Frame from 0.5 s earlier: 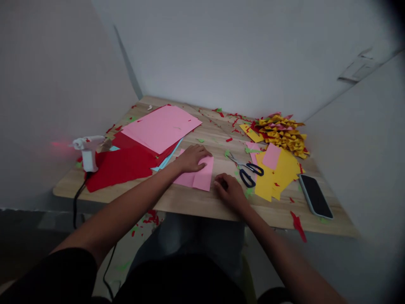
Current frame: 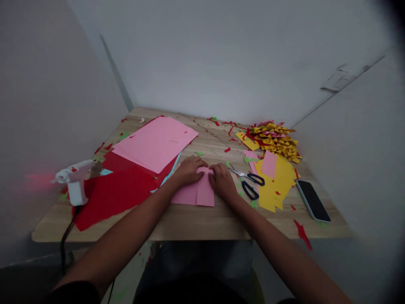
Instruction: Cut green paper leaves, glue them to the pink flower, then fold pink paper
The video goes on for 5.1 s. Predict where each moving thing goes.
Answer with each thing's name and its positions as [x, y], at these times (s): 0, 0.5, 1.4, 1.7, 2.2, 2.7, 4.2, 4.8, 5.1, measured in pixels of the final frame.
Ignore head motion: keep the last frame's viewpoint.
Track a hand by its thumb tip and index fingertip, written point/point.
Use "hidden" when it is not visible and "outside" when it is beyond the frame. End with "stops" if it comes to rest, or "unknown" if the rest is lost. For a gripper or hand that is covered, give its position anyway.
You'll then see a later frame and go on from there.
small pink folding paper: [195, 188] [196, 193] [197, 183] [199, 181] [200, 176] [201, 176] [198, 182] [198, 178] [199, 178]
left hand: [203, 172]/[207, 168] [202, 171]/[207, 162] [201, 163]/[205, 162] [204, 163]/[204, 164] [215, 180]/[214, 180] [211, 174]/[215, 175] [206, 171]/[210, 164] [199, 155]/[203, 151] [199, 154]/[203, 150]
right hand: [211, 174]/[209, 170] [208, 167]/[205, 166] [216, 163]/[215, 164] [213, 166]/[211, 165] [217, 160]/[213, 160] [213, 164]/[206, 160] [218, 164]/[212, 159] [204, 175]/[204, 162] [200, 181]/[201, 162]

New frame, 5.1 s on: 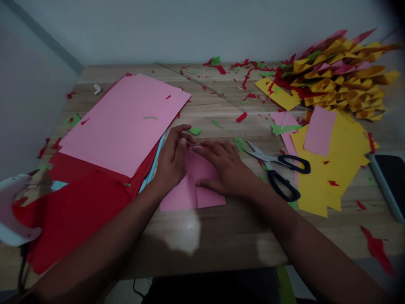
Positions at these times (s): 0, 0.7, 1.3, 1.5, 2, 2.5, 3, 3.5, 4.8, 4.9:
small pink folding paper: [192, 180] [191, 183] [191, 184] [190, 185] [190, 186] [203, 183] [205, 184] [201, 182] stops
left hand: [186, 139]/[192, 129] [186, 152]/[196, 132] [191, 153]/[195, 131] [190, 151]/[195, 131] [191, 151]/[198, 133] [199, 165]/[221, 166] [212, 168]/[222, 155] [214, 170]/[222, 155] stops
right hand: [195, 183]/[194, 149] [208, 172]/[193, 154] [212, 162]/[201, 153] [213, 160]/[201, 151] [214, 163]/[206, 162] [240, 149]/[233, 154] [240, 158]/[236, 149] [245, 165]/[234, 151] [232, 190]/[251, 165] [230, 189]/[247, 165]

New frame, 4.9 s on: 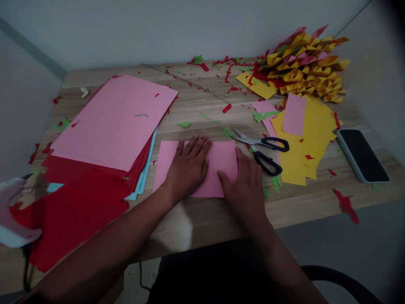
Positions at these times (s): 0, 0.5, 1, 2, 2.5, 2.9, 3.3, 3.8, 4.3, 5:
small pink folding paper: [195, 169] [186, 168] [185, 168] [201, 200] [214, 225] [223, 205] [218, 178] [219, 192] [217, 192] [217, 201]
pink paper strip: hidden [224, 169] [231, 173] [281, 123] stops
right hand: [222, 171]/[235, 148] [231, 169]/[238, 146] [239, 183]/[240, 161] unknown

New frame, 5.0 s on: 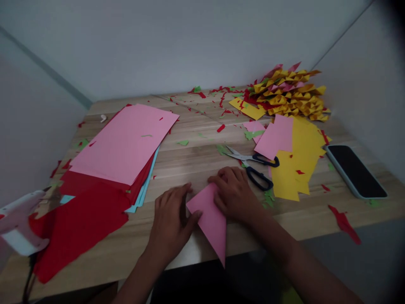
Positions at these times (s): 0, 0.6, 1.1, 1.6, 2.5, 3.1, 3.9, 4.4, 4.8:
small pink folding paper: [210, 215] [240, 205] [223, 233] [223, 235] [220, 213] [224, 211] [219, 208] stops
left hand: [199, 209]/[192, 186] [224, 248]/[233, 208] [207, 251]/[221, 225] [200, 255]/[217, 240] [203, 216]/[207, 204] [209, 207]/[222, 198] [241, 256]/[233, 214] [233, 253]/[234, 216] [222, 252]/[232, 223]
right hand: [216, 191]/[211, 179] [265, 217]/[266, 199] [248, 245]/[230, 230] [245, 263]/[230, 243] [235, 205]/[237, 211] [238, 201]/[241, 213] stops

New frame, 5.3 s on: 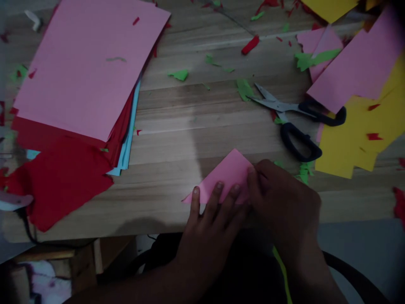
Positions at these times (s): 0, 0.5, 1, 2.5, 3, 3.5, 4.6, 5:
small pink folding paper: [229, 177] [231, 181] [227, 177] [237, 180] [232, 182] [260, 165] [252, 149] [254, 159]
left hand: [234, 225]/[249, 200] [211, 232]/[223, 207] [240, 222]/[244, 199] [215, 223]/[231, 201] [177, 230]/[191, 206] [219, 156]/[228, 150] [232, 149]/[229, 143] [233, 148]/[229, 143]
right hand: [255, 171]/[256, 183] [255, 172]/[256, 182] [255, 171]/[255, 180] [264, 237]/[265, 209] [287, 230]/[278, 207] [241, 205]/[232, 202] [240, 202]/[231, 193] [244, 228]/[236, 222]

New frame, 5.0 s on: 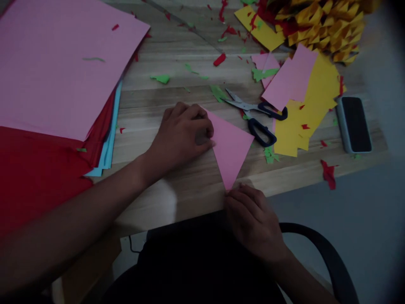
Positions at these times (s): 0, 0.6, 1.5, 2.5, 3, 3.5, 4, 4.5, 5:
small pink folding paper: [230, 148] [198, 166] [204, 179] [205, 171] [198, 173] [193, 161] [209, 144] [203, 148] [203, 150]
left hand: [213, 141]/[209, 136] [189, 175]/[189, 176] [206, 159]/[208, 133] [205, 154]/[207, 132] [191, 155]/[191, 151] [183, 136]/[192, 130] [182, 138]/[186, 129] [195, 152]/[193, 148] [198, 164]/[200, 166]
right hand: [229, 208]/[222, 203] [226, 196]/[218, 187] [217, 154]/[205, 139] [236, 241]/[223, 243] [210, 180]/[208, 167] [201, 185]/[201, 163] [219, 166]/[219, 174] [212, 170]/[219, 182] [209, 171]/[211, 166]

